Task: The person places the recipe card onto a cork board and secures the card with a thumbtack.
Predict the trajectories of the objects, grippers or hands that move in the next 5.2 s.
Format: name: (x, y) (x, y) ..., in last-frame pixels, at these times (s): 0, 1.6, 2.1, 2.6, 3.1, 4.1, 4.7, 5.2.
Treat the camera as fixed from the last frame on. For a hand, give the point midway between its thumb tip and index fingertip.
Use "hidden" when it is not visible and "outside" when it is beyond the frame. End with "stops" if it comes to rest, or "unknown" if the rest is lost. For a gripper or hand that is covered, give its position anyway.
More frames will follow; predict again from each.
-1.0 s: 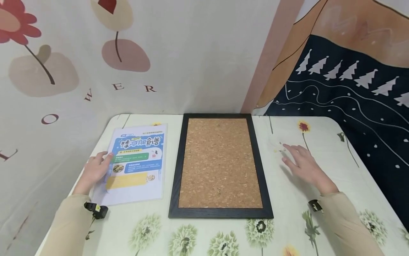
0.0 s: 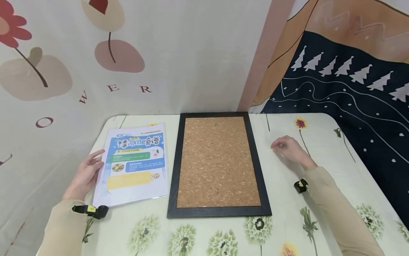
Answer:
laminated recipe card: (133, 164) hidden (165, 142) (188, 153) (212, 156) (217, 156) stops
yellow thumbtack: (272, 147) (262, 141) (259, 139) (255, 140) (248, 142) (232, 132) (223, 126) (217, 124)
right hand: (268, 148) (259, 141) (255, 136) (251, 138) (243, 142) (227, 132) (219, 126) (212, 125)

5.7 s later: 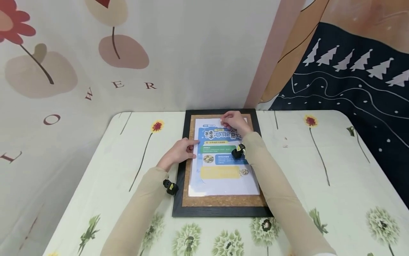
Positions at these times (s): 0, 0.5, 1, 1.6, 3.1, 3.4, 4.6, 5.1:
right hand: (216, 119) (214, 117) (214, 116) (216, 117) (224, 120) (239, 123) (284, 141) (281, 145)

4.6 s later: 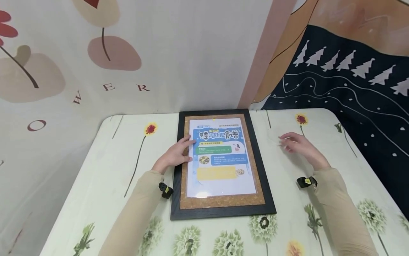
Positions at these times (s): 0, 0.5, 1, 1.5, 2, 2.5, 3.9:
white thumbtack: hidden (278, 145) (278, 144) (274, 144) (272, 143) (269, 144) (257, 133)
right hand: (277, 140) (274, 143) (273, 145) (270, 144) (268, 144) (265, 144) (255, 133)

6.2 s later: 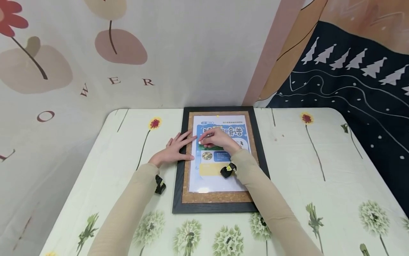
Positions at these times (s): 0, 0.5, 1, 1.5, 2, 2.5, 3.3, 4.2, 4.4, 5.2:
white thumbtack: (199, 142) (193, 145) stops

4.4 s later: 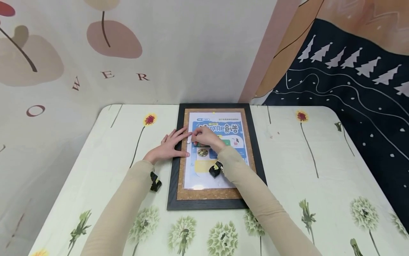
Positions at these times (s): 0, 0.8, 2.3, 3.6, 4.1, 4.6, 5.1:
right hand: (186, 140) (185, 141) (187, 140) (226, 136) (247, 131) (266, 132) (271, 135)

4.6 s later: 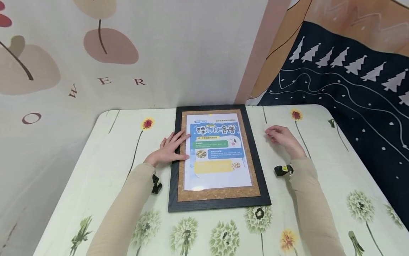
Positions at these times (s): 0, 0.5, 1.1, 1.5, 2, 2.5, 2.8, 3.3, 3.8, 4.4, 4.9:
pink thumbtack: (273, 133) (272, 134) (267, 137) (265, 137) (258, 139) (250, 141) (245, 143) stops
right hand: (262, 132) (267, 134) (262, 136) (261, 135) (254, 137) (245, 140) (241, 143) (238, 144) stops

